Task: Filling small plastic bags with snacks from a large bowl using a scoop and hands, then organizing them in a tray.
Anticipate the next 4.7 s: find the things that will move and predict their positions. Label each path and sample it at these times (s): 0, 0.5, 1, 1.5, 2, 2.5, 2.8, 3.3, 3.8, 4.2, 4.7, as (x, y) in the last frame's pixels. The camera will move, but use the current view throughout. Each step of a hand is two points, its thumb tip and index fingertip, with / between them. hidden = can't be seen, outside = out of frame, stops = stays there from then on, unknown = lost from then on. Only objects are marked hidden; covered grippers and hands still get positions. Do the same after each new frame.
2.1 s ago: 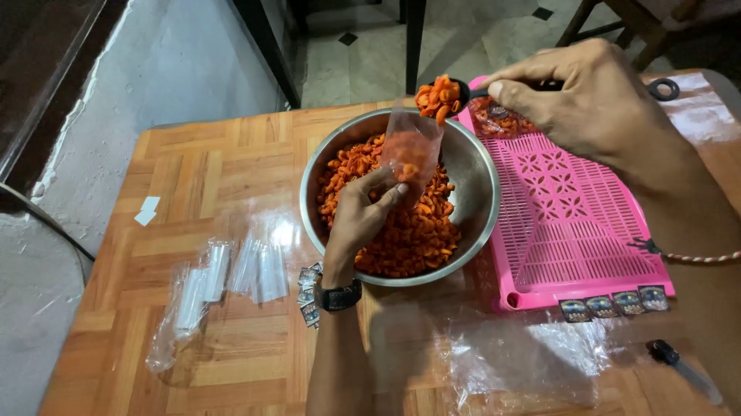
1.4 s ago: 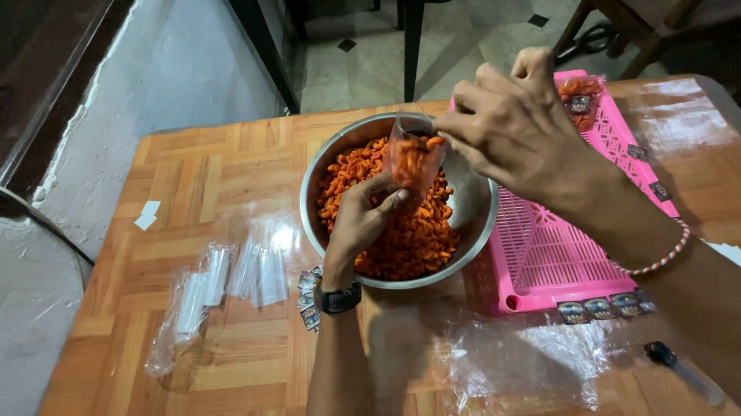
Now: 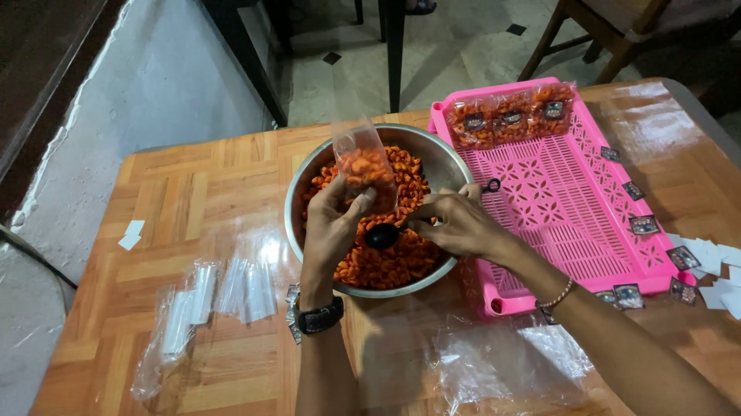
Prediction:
black long-handled scoop: (426, 216) (411, 219) (418, 217) hidden hidden hidden hidden hidden hidden hidden hidden
small clear plastic snack bag: (365, 165) (365, 166) (381, 164) (436, 169) (445, 177) (456, 180) (461, 196) (461, 200) (464, 200) (467, 206) (463, 210)
left hand: (377, 187)/(379, 175) (375, 187)/(376, 173) (391, 192)/(387, 165) (435, 203)/(438, 176) (443, 216)/(439, 166) (444, 217)/(451, 191) (468, 226)/(466, 196) (466, 230)/(462, 210) (465, 229)/(458, 215) (472, 233)/(465, 218) (463, 234)/(451, 227)
right hand: (412, 224)/(425, 236) (414, 231)/(426, 227) (440, 213)/(443, 168) (436, 218)/(446, 184) (445, 208)/(450, 211) (442, 213)/(450, 170) (456, 198)/(454, 185) (461, 203)/(460, 191) (479, 194)/(462, 187) (477, 188)/(468, 186) (500, 181)/(499, 177)

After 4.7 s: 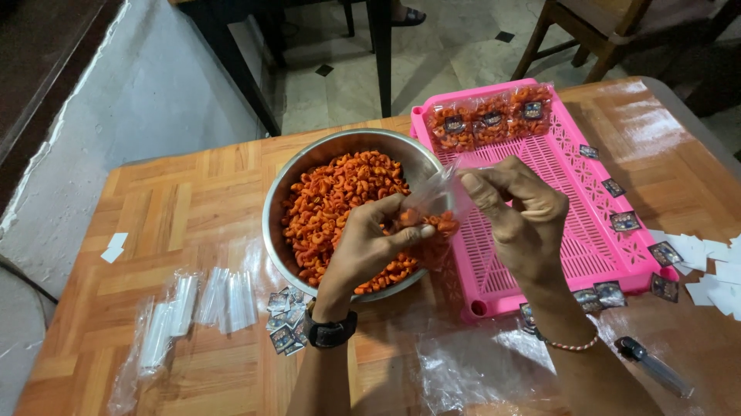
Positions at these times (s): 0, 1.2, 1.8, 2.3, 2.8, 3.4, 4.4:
small clear plastic snack bag: (432, 210) (388, 169) (405, 172) (402, 170) (398, 171) (399, 169) (406, 182)
left hand: (432, 233)/(421, 228) (395, 194)/(391, 164) (419, 212)/(411, 169) (415, 213)/(407, 184) (413, 205)/(408, 181) (411, 204)/(409, 188) (412, 207)/(404, 192)
right hand: (467, 180)/(466, 176) (403, 210)/(405, 206) (419, 196)/(420, 187) (413, 209)/(413, 184) (411, 211)/(413, 190) (417, 204)/(411, 192) (465, 174)/(480, 127)

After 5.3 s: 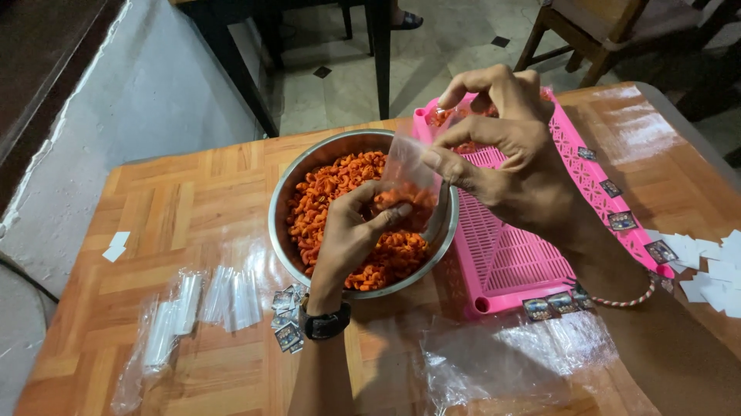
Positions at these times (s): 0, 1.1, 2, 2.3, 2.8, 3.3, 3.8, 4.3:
black long-handled scoop: hidden (401, 235) (422, 216) (430, 203) (434, 205) (438, 212) (448, 200) (447, 202)
small clear plastic snack bag: (412, 183) (367, 165) (362, 170) stops
left hand: (408, 208)/(410, 191) (377, 194)/(370, 180) (372, 191)/(368, 179) (370, 188)/(365, 180) (371, 189)/(367, 181) (373, 189)/(370, 182) (369, 188)/(365, 174) (370, 186)/(367, 181)
right hand: (425, 161)/(434, 156) (404, 234)/(422, 234) (423, 231)/(411, 205) (423, 230)/(415, 208) (424, 231)/(424, 214) (426, 231)/(432, 221) (423, 231)/(436, 225) (419, 237)/(433, 231)

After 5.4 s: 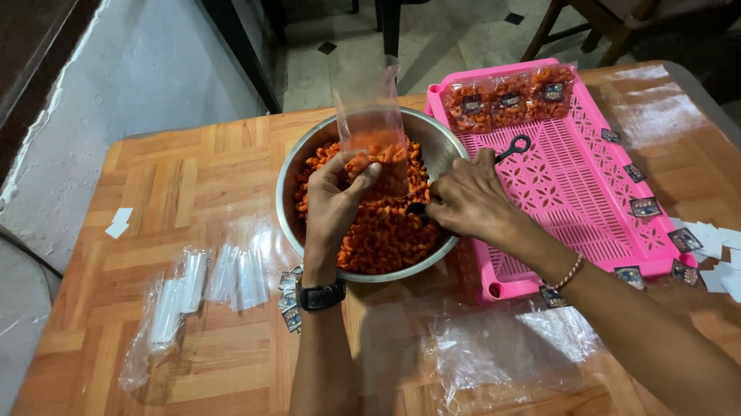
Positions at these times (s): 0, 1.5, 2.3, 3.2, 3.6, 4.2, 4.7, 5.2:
black long-handled scoop: (468, 176) (474, 186) (530, 116) (530, 81) (534, 94) (503, 81) (497, 144) (425, 192)
small clear plastic snack bag: (373, 140) (363, 134) (383, 150) (400, 160) (401, 160) (397, 161) (362, 136) (349, 134)
left hand: (380, 163)/(375, 157) (373, 158)/(368, 155) (382, 178)/(381, 169) (393, 191)/(393, 172) (393, 189)/(391, 171) (395, 190)/(393, 168) (377, 169)/(369, 148) (371, 168)/(358, 144)
right hand: (431, 207)/(450, 206) (436, 199)/(445, 211) (519, 116)/(510, 120) (493, 84)/(480, 84) (489, 99)/(485, 100) (444, 101)/(434, 122) (467, 151)/(460, 136) (406, 197)/(413, 196)

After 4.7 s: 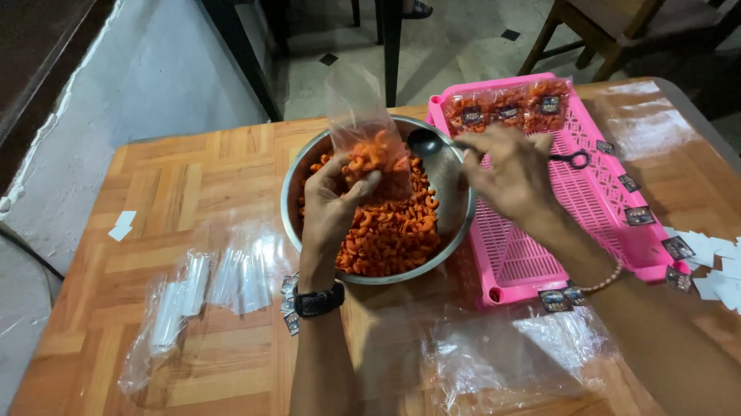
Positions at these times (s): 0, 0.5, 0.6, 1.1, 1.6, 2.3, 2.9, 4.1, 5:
black long-handled scoop: (498, 151) (428, 197) (429, 197) (407, 203) stops
small clear plastic snack bag: (369, 141) (358, 139) (365, 142) (406, 152) (431, 154) (433, 163) (438, 167) (450, 180) (455, 212)
left hand: (383, 173)/(375, 153) (378, 171)/(365, 149) (383, 168)/(369, 145) (416, 179)/(406, 154) (448, 192)/(439, 162) (445, 187)/(439, 168) (457, 188)/(450, 182) (444, 204)/(449, 186) (438, 238)/(452, 213)
right hand: (469, 157)/(462, 143) (409, 202)/(415, 202) (413, 206)/(411, 193) (459, 175)/(445, 145) (447, 184)/(450, 165) (445, 189)/(445, 169) (456, 177)/(457, 169) (585, 141)/(571, 151) (450, 208)/(457, 173)

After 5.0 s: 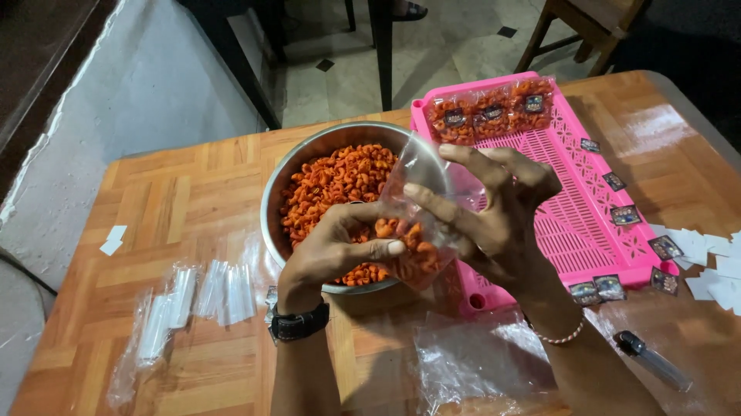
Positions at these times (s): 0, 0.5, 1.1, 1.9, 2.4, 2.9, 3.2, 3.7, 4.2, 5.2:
small clear plastic snack bag: (420, 220) (420, 216) (403, 210) (410, 177) (417, 169) (418, 179) (417, 181) (425, 192) (432, 190) (498, 157)
left hand: (402, 246)/(418, 220) (416, 217)/(413, 190) (398, 191)/(391, 182) (411, 200)/(398, 156) (396, 186)/(394, 157) (409, 211)/(396, 163) (416, 208)/(405, 178) (425, 213)/(418, 198) (432, 209)/(426, 192) (412, 204)/(411, 185)
right hand: (416, 215)/(421, 181) (423, 219)/(417, 184) (410, 227)/(407, 221) (394, 235)/(397, 189) (416, 190)/(419, 178) (423, 205)/(430, 188) (426, 201)/(428, 190) (418, 227)/(424, 197) (425, 217)/(426, 192) (486, 174)/(502, 153)

